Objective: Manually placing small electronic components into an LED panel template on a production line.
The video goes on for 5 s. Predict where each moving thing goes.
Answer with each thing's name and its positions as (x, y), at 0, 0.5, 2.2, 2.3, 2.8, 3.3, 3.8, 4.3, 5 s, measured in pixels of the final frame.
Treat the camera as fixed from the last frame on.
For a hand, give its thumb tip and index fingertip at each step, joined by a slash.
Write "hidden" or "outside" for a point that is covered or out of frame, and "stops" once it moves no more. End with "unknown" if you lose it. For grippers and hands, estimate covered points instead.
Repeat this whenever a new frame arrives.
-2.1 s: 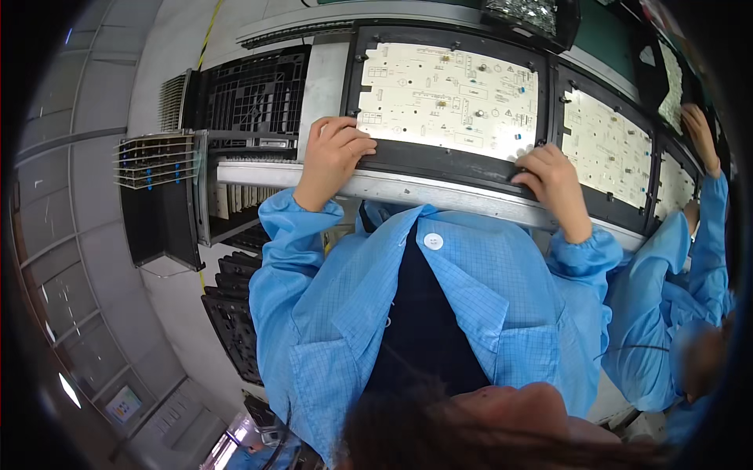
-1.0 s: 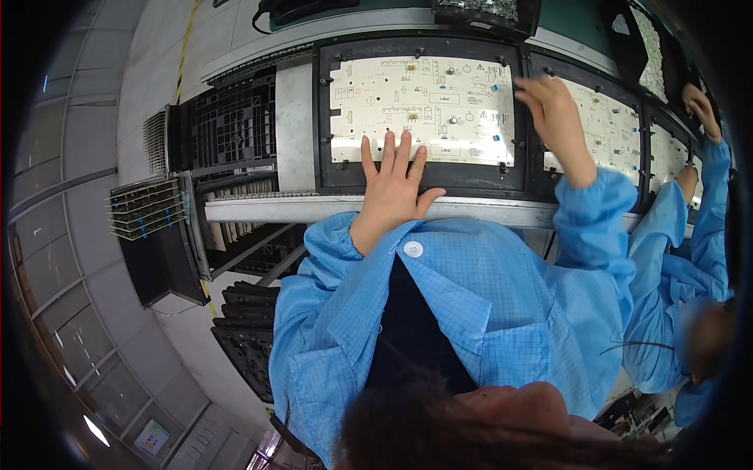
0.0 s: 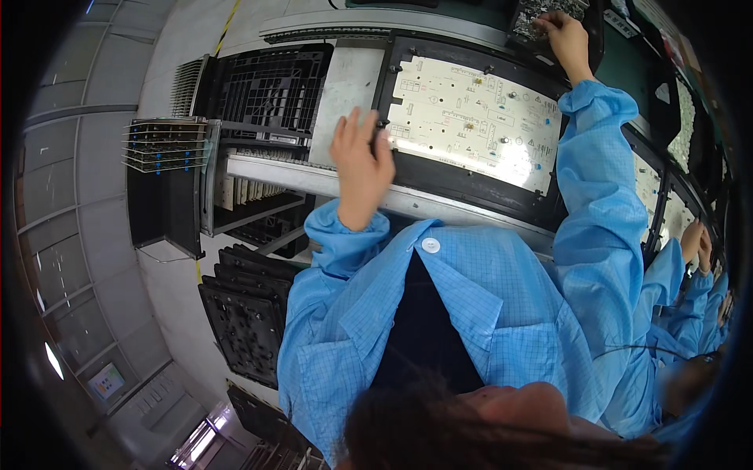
left hand: (384, 134)/(375, 115) (366, 131)/(363, 117) (525, 94)/(522, 89) (525, 95)/(520, 91) (529, 94)/(524, 90) (510, 127)/(507, 121) (505, 111)/(505, 106) (519, 87)/(521, 82) (526, 94)/(524, 90)
right hand: (539, 19)/(542, 18) (523, 111)/(525, 113) (573, 154)/(573, 151) (573, 156)/(573, 153) (572, 147)/(570, 141) (543, 99)/(547, 88) (543, 92)/(551, 80) (539, 135)/(541, 130) (564, 128)/(561, 122)

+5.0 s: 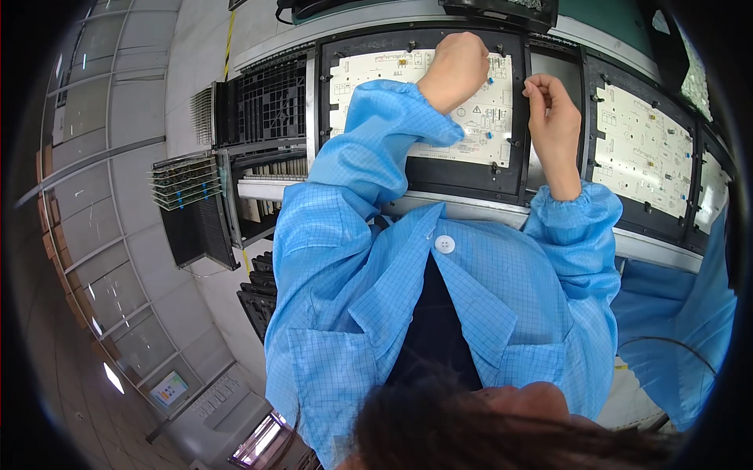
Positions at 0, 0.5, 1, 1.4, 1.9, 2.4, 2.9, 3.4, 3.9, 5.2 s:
left hand: (484, 58)/(483, 54) (467, 93)/(462, 83) (458, 95)/(463, 88) (455, 104)/(458, 100) (486, 114)/(489, 107) (490, 111)/(493, 108) (488, 114)/(491, 110) (429, 98)/(436, 74) (429, 100)/(430, 71) (430, 102)/(430, 79)
right hand: (534, 86)/(531, 79) (517, 60)/(519, 51) (520, 53)/(527, 41) (519, 50)/(526, 40) outside outside outside (553, 122)/(548, 118) stops

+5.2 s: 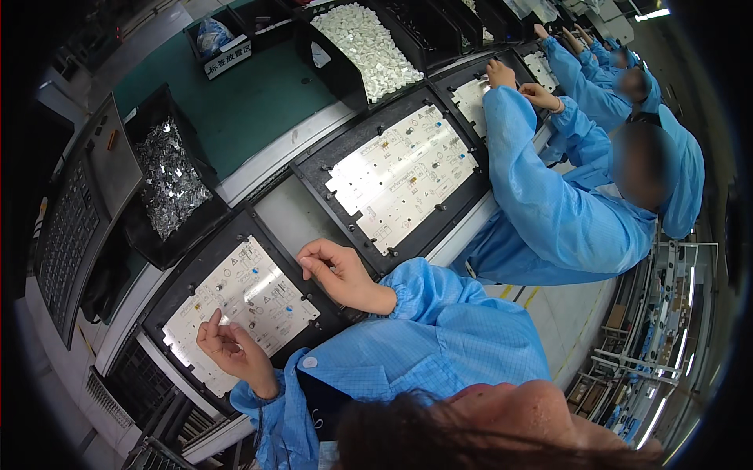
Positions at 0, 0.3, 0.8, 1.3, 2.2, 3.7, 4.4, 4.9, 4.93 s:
left hand: (231, 327)/(216, 311) (229, 328)/(214, 313) (247, 316)/(239, 303) (261, 294)/(253, 286) (254, 301)/(250, 293) (283, 286)/(280, 280) (289, 293)/(286, 279) (271, 296)/(264, 292) (275, 292)/(270, 287)
right hand: (305, 262)/(300, 260) (302, 260)/(298, 260) (312, 248)/(306, 249) (312, 250)/(308, 245) (298, 268)/(293, 257) (181, 186)/(181, 186) (176, 193)/(167, 193) (172, 184)/(185, 169) (178, 179)/(193, 165)

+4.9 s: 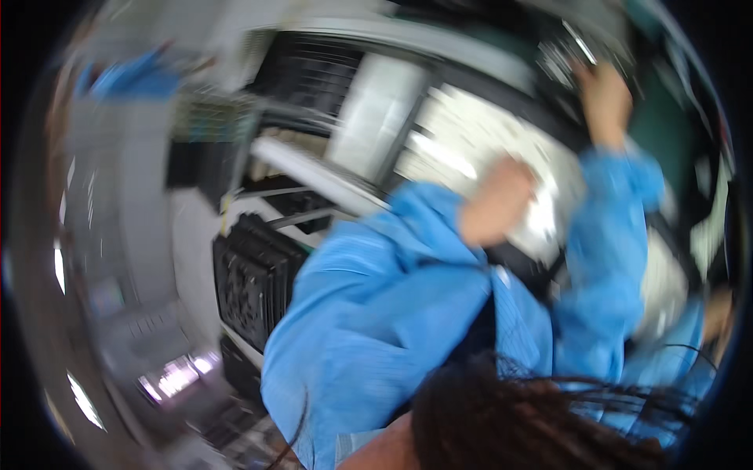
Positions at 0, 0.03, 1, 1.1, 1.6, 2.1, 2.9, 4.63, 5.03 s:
black carrier tray with clamped white circuit board: (488, 170) (488, 170) (488, 170) (488, 170) (488, 170) (512, 182) (576, 219) (578, 212) (582, 229)
left hand: (530, 201)/(530, 193) (534, 205)/(535, 197) (571, 120)/(575, 119) (580, 92)/(586, 88) (398, 89)/(412, 81) (399, 106)/(413, 98) (449, 132)/(471, 127) (302, 58)/(298, 50) (291, 101)/(291, 100)
right hand: (585, 67)/(598, 77) (592, 73)/(603, 85) (607, 74)/(610, 73) (617, 86)/(618, 82) (584, 245)/(589, 240) (584, 243)/(591, 237) (600, 312)/(616, 302) (575, 313)/(588, 308) (563, 324)/(579, 318)

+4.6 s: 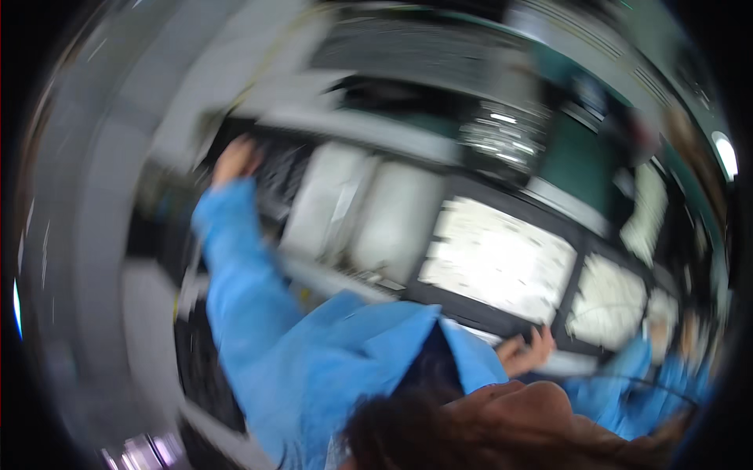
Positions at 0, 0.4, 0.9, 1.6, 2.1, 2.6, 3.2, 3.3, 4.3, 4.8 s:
black carrier tray with clamped white circuit board: (497, 258) (504, 273) stops
black carrier tray with cutouts: hidden hidden hidden hidden hidden hidden (214, 347) (214, 347) (202, 362) (325, 234)
left hand: (264, 146)/(261, 139) (250, 185)/(249, 184) (248, 185)/(248, 184) (247, 185)/(248, 183) (237, 189)/(237, 185) (193, 288)/(184, 277) (214, 400)/(221, 409) (215, 400)/(221, 407) (188, 416)/(176, 394) (244, 248)/(254, 211)
right hand: (516, 343)/(527, 335) (506, 355)/(519, 344) (504, 354)/(514, 344) (502, 355)/(513, 342) (499, 353)/(507, 341) (412, 302)/(409, 292) (282, 315)/(273, 309) (278, 317)/(269, 312) (234, 292)/(245, 296) (406, 284)/(412, 268)

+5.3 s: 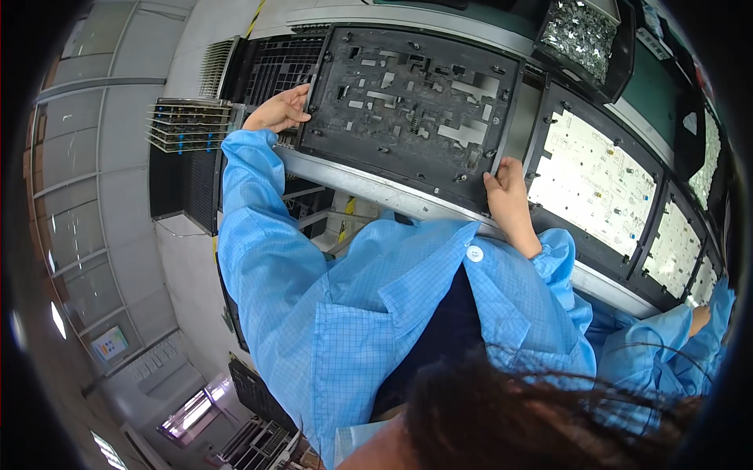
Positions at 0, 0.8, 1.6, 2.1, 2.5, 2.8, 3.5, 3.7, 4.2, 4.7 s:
black carrier tray with cutouts: (408, 108) (433, 125) stops
white circuit board with green underside: hidden hidden (148, 190) (404, 59) (441, 90) (438, 92) (436, 110) stops
left hand: (308, 120)/(326, 87) (248, 92)/(206, 95) (177, 184)/(147, 200) (209, 72)/(187, 50) (363, 37)/(373, 22) (358, 40)/(371, 27) (407, 137)/(430, 110) (408, 139)/(427, 110) (417, 136)/(443, 101) (440, 52)/(440, 44)
right hand: (486, 173)/(496, 160) (560, 177)/(576, 146) (432, 161)/(398, 114) (470, 88)/(456, 60) (531, 103)/(551, 58) (523, 106)/(542, 68) (550, 129)/(546, 106) (545, 121)/(543, 97) (530, 111)/(532, 105) (525, 85)/(539, 83)

